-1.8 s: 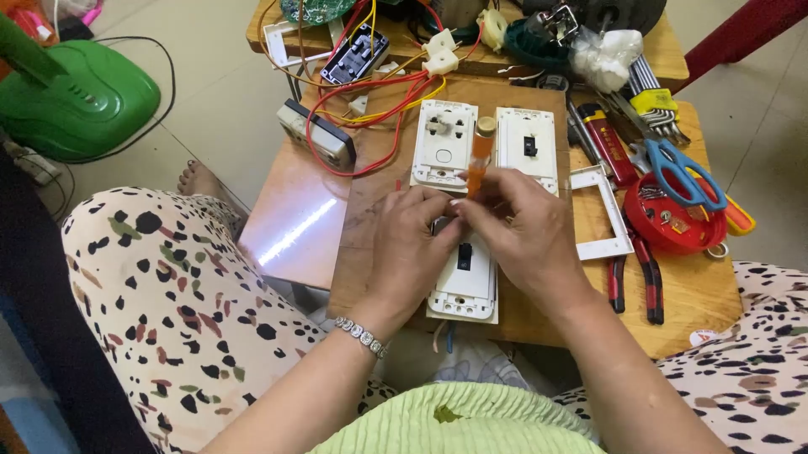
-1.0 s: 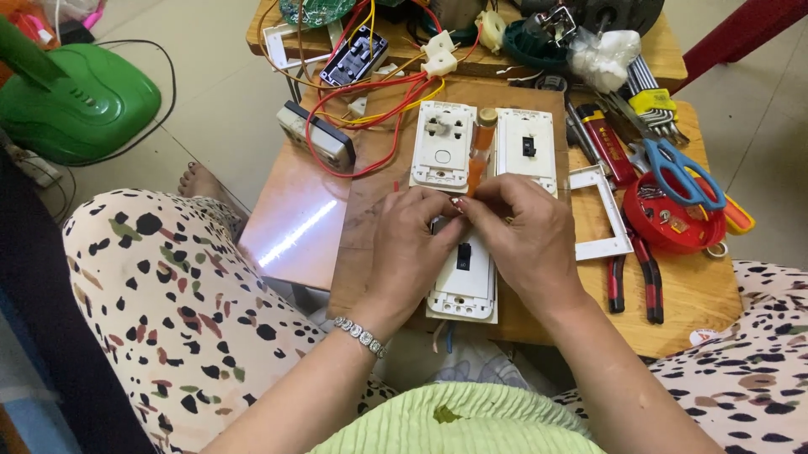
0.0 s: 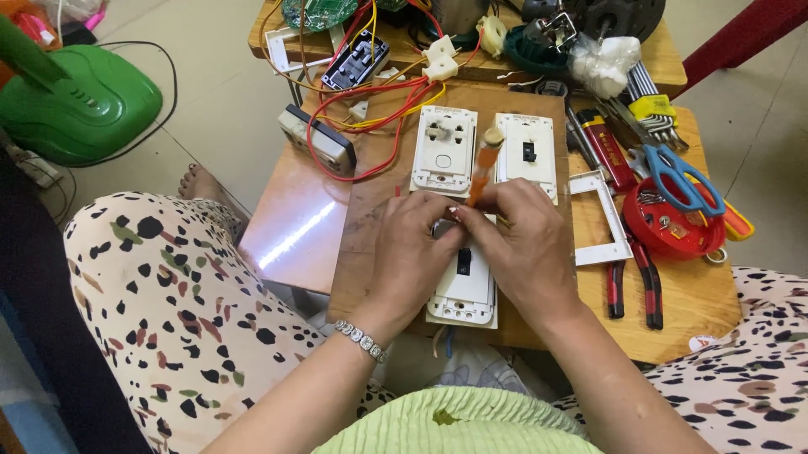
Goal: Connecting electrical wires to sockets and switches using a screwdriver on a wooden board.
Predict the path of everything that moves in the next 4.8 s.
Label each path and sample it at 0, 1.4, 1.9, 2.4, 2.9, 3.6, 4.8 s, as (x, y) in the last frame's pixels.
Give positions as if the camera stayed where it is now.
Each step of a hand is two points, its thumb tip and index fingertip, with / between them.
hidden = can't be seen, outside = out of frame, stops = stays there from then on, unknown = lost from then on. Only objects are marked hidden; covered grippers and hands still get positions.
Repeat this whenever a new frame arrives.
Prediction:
orange tester screwdriver: (481, 174) (479, 171) (489, 169) (485, 175) (498, 173) (492, 169) (501, 170)
right hand: (463, 208)/(472, 209) (465, 209)/(469, 202) (469, 208)/(476, 195) (468, 208)/(465, 192) (473, 209)/(468, 186) (476, 214)/(477, 192) (473, 210)/(467, 177)

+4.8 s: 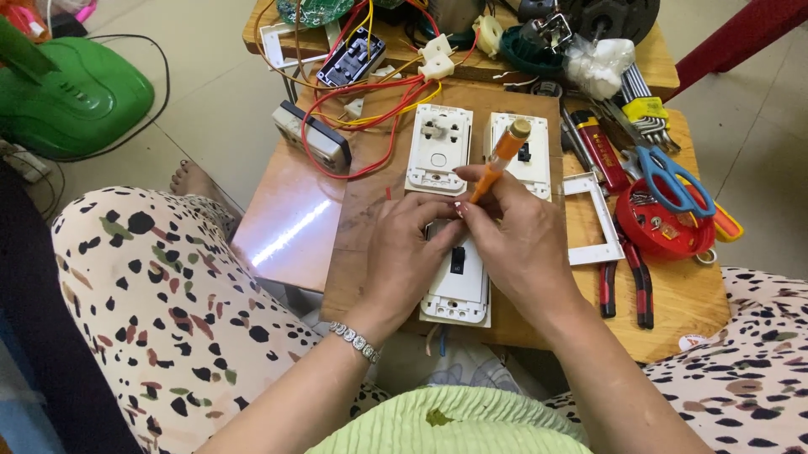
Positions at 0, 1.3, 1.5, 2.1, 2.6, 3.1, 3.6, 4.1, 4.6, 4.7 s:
orange tester screwdriver: (495, 168) (489, 167) (492, 165) (494, 170) (493, 164) (478, 169) (482, 162) (486, 165) (489, 165) (480, 168)
right hand: (467, 208)/(461, 174) (470, 206)/(460, 179) (467, 206)/(471, 190) (467, 204)/(470, 189) (459, 210)/(465, 180) (465, 206)/(468, 166) (468, 207)/(464, 175) (470, 214)/(463, 192) (471, 209)/(466, 193) (469, 208)/(460, 189)

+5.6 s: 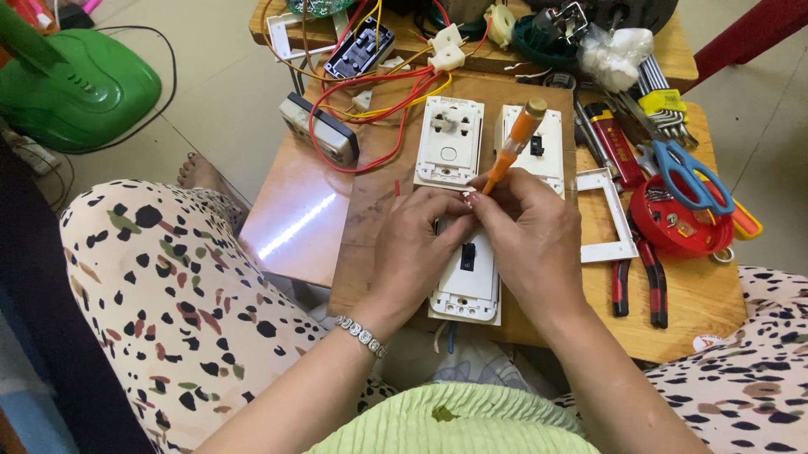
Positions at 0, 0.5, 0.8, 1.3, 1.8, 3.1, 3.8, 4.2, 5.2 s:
orange tester screwdriver: (505, 159) (518, 165) (508, 164) (499, 155) (501, 160) (483, 150) (498, 150) (491, 149) (486, 154)
right hand: (481, 199)/(477, 186) (483, 204)/(474, 168) (482, 203)/(474, 175) (478, 207)/(485, 172) (479, 202)/(475, 192) (468, 200)/(473, 184) (483, 200)/(476, 185) (480, 197)/(480, 179) (473, 196)/(467, 178)

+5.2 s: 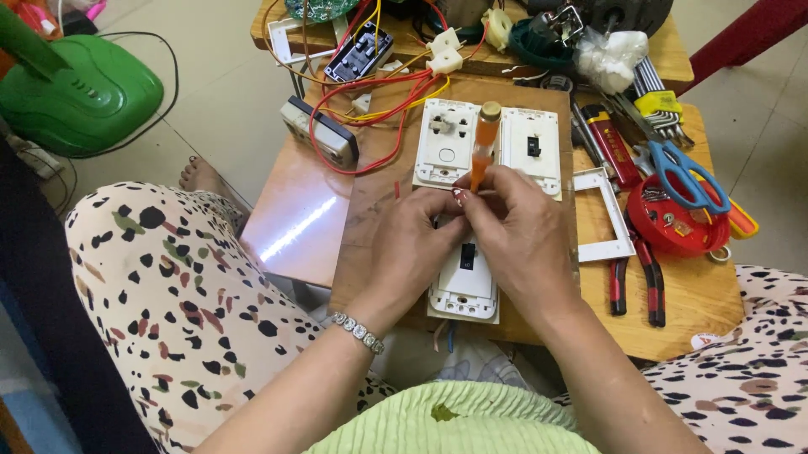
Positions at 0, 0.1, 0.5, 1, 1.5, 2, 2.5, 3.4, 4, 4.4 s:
orange tester screwdriver: (481, 155) (488, 151) (541, 149) (561, 173) (563, 178) (558, 181) (558, 183) stops
left hand: (468, 219)/(472, 217) (472, 220)/(472, 215) (470, 223)/(474, 211) (472, 224)/(472, 214) (485, 226)/(474, 208) (474, 218)/(478, 205) (471, 219)/(478, 210) (472, 222)/(470, 212) (477, 225)/(473, 210) (478, 219)/(469, 212)
right hand: (470, 197)/(463, 179) (477, 196)/(470, 181) (505, 182)/(514, 151) (520, 189)/(533, 167) (524, 192)/(534, 177) (526, 193)/(533, 177) (527, 195)/(533, 181) (523, 200)/(529, 184) stops

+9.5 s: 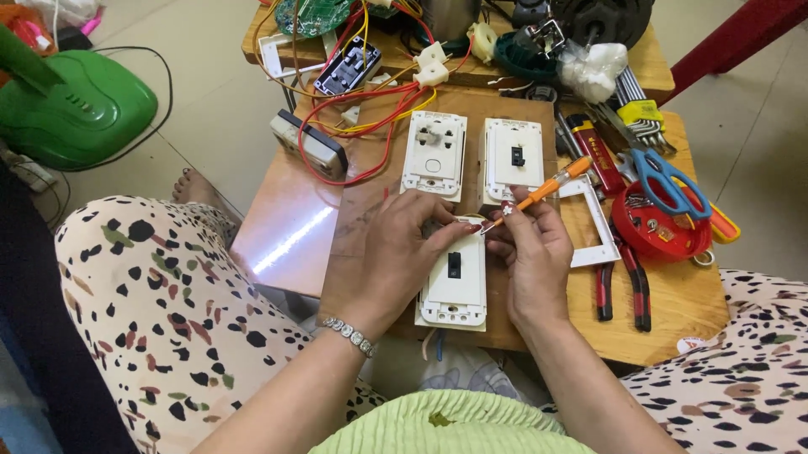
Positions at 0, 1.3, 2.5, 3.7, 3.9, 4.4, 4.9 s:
orange tester screwdriver: (538, 193) (538, 192) (696, 212) (503, 202) (507, 206) (491, 205) (485, 196)
left hand: (467, 230)/(455, 223) (464, 218)/(461, 208) (444, 219)/(443, 207) (444, 209)/(445, 208) (445, 209)/(448, 208) (443, 207)/(450, 195) (435, 207)/(440, 204)
right hand: (509, 207)/(517, 194) (507, 204)/(517, 191) (653, 229)/(656, 227) (491, 222)/(488, 219) (490, 233)/(490, 222) (484, 220)/(487, 232) (485, 218)/(485, 224)

